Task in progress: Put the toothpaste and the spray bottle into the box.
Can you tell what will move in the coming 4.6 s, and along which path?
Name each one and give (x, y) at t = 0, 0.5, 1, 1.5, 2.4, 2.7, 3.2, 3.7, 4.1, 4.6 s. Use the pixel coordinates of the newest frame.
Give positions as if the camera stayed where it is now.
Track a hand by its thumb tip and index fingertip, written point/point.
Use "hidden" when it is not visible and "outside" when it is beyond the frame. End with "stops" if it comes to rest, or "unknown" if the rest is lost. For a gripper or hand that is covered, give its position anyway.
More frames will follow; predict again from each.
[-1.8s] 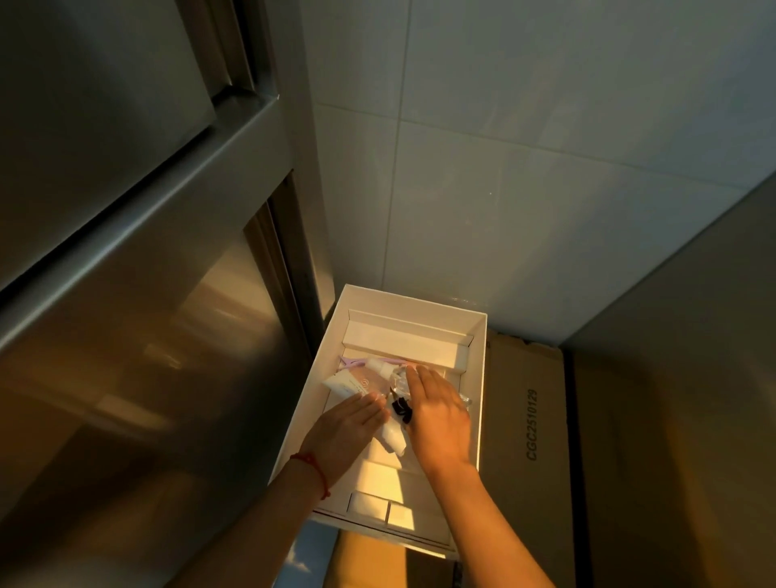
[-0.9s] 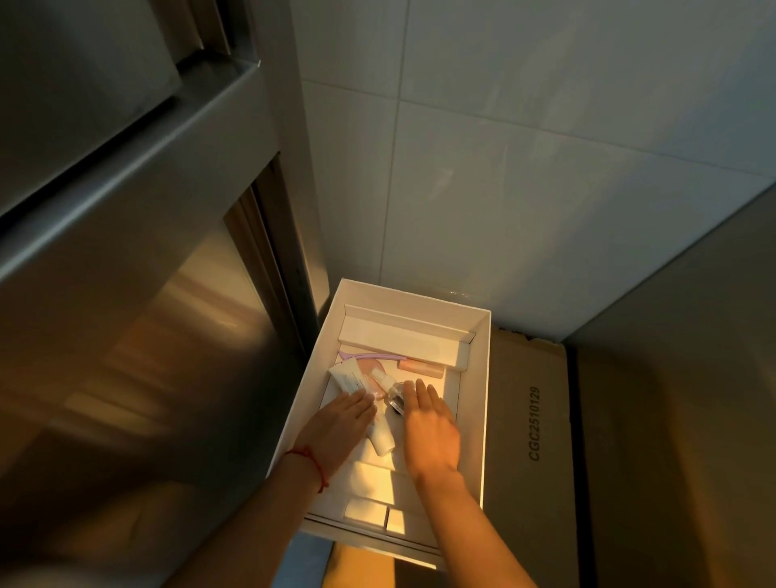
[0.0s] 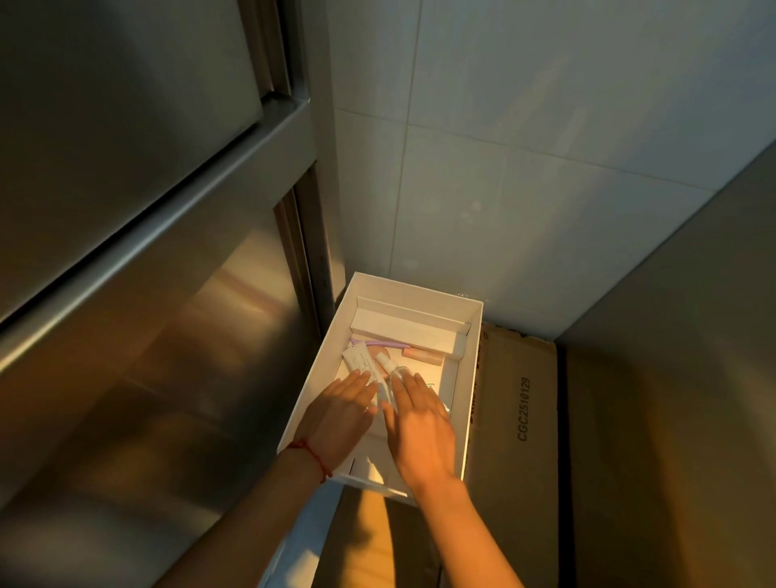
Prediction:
white cardboard box: (393, 378) (393, 378) (393, 378) (390, 406) (390, 419) (394, 415) (390, 397) (385, 415) stops
white toothpaste tube: (366, 370) (366, 370) (366, 370) (369, 394) (369, 413) (371, 413) (366, 400) (361, 416) stops
clear spray bottle: (393, 369) (393, 369) (393, 369) (415, 412) (419, 431) (423, 428) (416, 411) (413, 427) stops
left hand: (371, 440)/(373, 397) (358, 497)/(360, 452) (362, 478)/(359, 462) (356, 516)/(364, 504) (353, 564)/(365, 536) (364, 563)/(373, 532) (351, 560)/(364, 517) (304, 462)/(313, 439) (297, 460)/(321, 415) (275, 450)/(322, 420)
right hand: (381, 395)/(391, 362) (370, 507)/(376, 452) (379, 512)/(380, 482) (389, 543)/(383, 523) (394, 583)/(388, 554) (406, 586)/(397, 544) (403, 578)/(394, 527) (456, 497)/(444, 466) (481, 518)/(458, 473) (477, 513)/(457, 485)

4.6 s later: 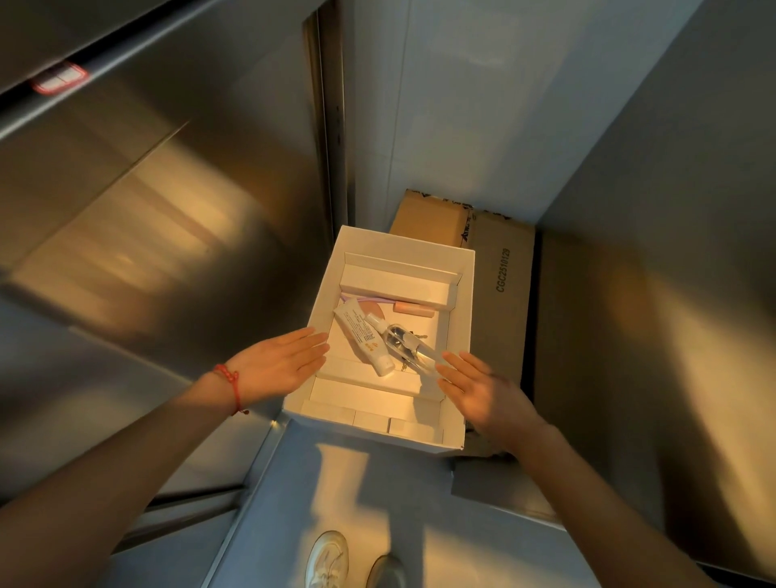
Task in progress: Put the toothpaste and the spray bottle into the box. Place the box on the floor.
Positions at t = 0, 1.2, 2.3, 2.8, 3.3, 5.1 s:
white cardboard box: (384, 336) (388, 334) (384, 353) (352, 386) outside hidden
white toothpaste tube: (364, 336) (365, 333) (363, 320) (309, 330) (189, 465) hidden
left hand: (289, 367)/(330, 343) (274, 375)/(298, 356) (279, 340)/(281, 344) (120, 443)/(143, 396) unknown
right hand: (464, 413)/(448, 389) (467, 397)/(468, 393) (495, 397)/(492, 397) (519, 437)/(522, 424) outside unknown

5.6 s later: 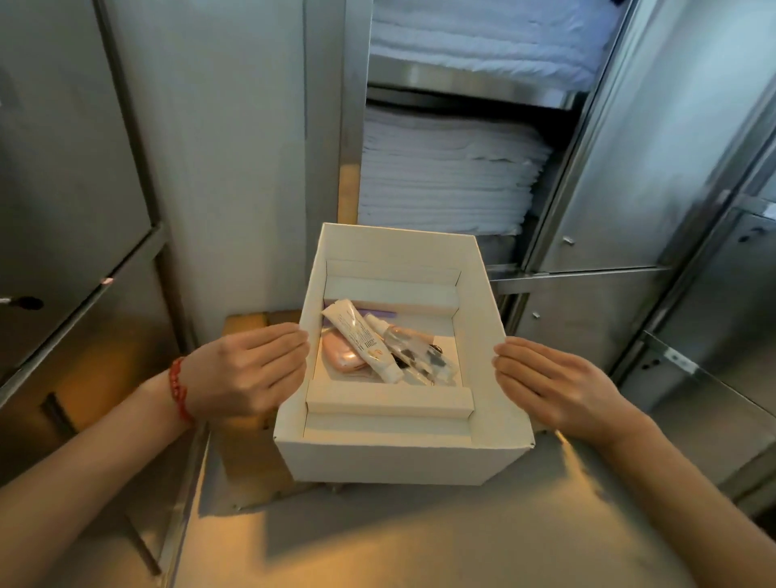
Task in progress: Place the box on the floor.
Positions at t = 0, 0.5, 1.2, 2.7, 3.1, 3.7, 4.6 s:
white cardboard box: hidden (536, 398) outside hidden hidden hidden hidden
white toothpaste tube: hidden (496, 372) outside hidden hidden hidden hidden
clear spray bottle: hidden (554, 397) outside hidden hidden hidden hidden

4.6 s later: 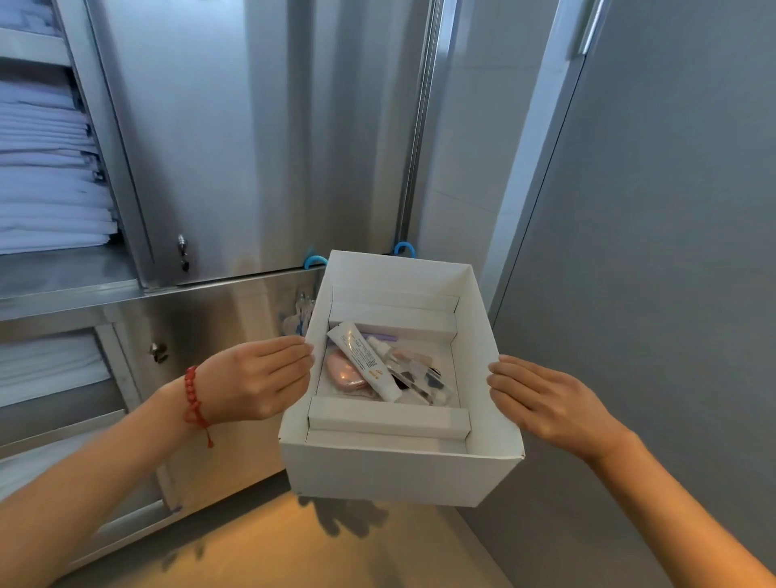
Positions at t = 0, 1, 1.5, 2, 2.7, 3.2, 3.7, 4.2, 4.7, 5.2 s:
white cardboard box: (400, 377) (478, 338) (449, 324) (451, 322) (442, 353) (427, 382) (416, 419) (401, 455) (396, 478) (396, 488)
white toothpaste tube: (365, 360) (453, 333) (427, 320) (431, 319) (428, 352) (413, 381) (403, 418) (389, 454) (385, 478) (386, 489)
clear spray bottle: (413, 373) (487, 333) (457, 320) (457, 317) (449, 346) (432, 375) (421, 413) (406, 449) (400, 473) (401, 484)
left hand: (312, 370)/(312, 372) (430, 349)/(410, 358) (405, 332)/(389, 341) (418, 328)/(399, 340) (417, 360)/(401, 374) (399, 389)/(388, 402) (391, 428)/(378, 436) (361, 490)/(367, 475) (367, 496)/(365, 495) (377, 498)/(367, 505)
right hand: (497, 380)/(499, 387) (532, 320)/(534, 329) (497, 311)/(498, 318) (488, 312)/(489, 318) (474, 344)/(474, 349) (456, 372)/(457, 375) (444, 410)/(445, 410) (428, 446)/(430, 445) (422, 470)/(422, 468) (422, 482)/(421, 479)

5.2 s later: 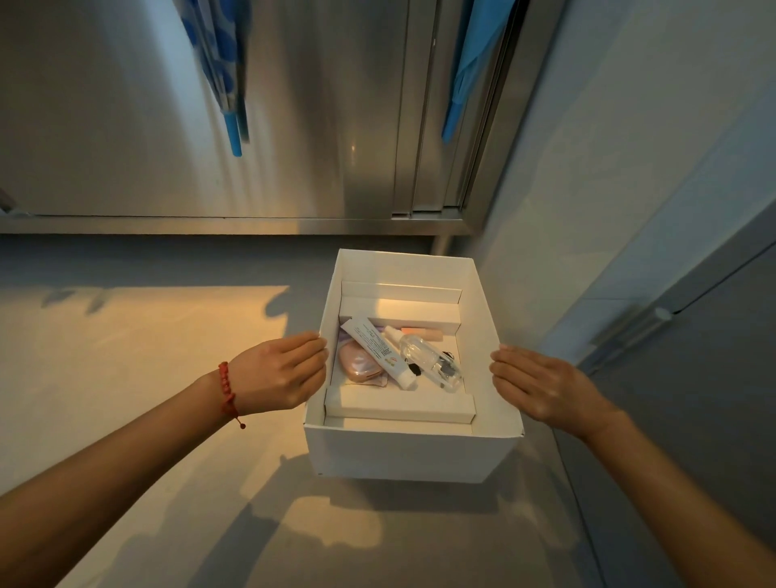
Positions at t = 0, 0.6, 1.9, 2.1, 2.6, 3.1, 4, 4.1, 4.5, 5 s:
white cardboard box: (410, 365) (406, 382) (405, 380) (405, 380) (405, 380) (422, 355) (442, 313) stops
white toothpaste tube: (380, 352) (379, 370) (380, 372) (380, 372) (380, 372) (398, 351) (419, 310) stops
clear spray bottle: (428, 360) (421, 375) (420, 378) (420, 378) (420, 378) (437, 355) (456, 315) stops
left hand: (330, 359)/(318, 363) (337, 381)/(327, 386) (381, 455)/(392, 434) (394, 451)/(393, 445) (376, 478)/(395, 446) (405, 443)/(416, 414) (417, 393)/(433, 360) (419, 392)/(435, 358) (419, 398)/(433, 358) (437, 366)/(441, 340)
right hand: (499, 386)/(499, 379) (487, 401)/(482, 391) (432, 459)/(423, 440) (422, 471)/(415, 450) (425, 457)/(418, 440) (447, 416)/(442, 402) (454, 375)/(461, 349) (455, 370)/(462, 346) (456, 368)/(463, 343) (459, 352)/(461, 344)

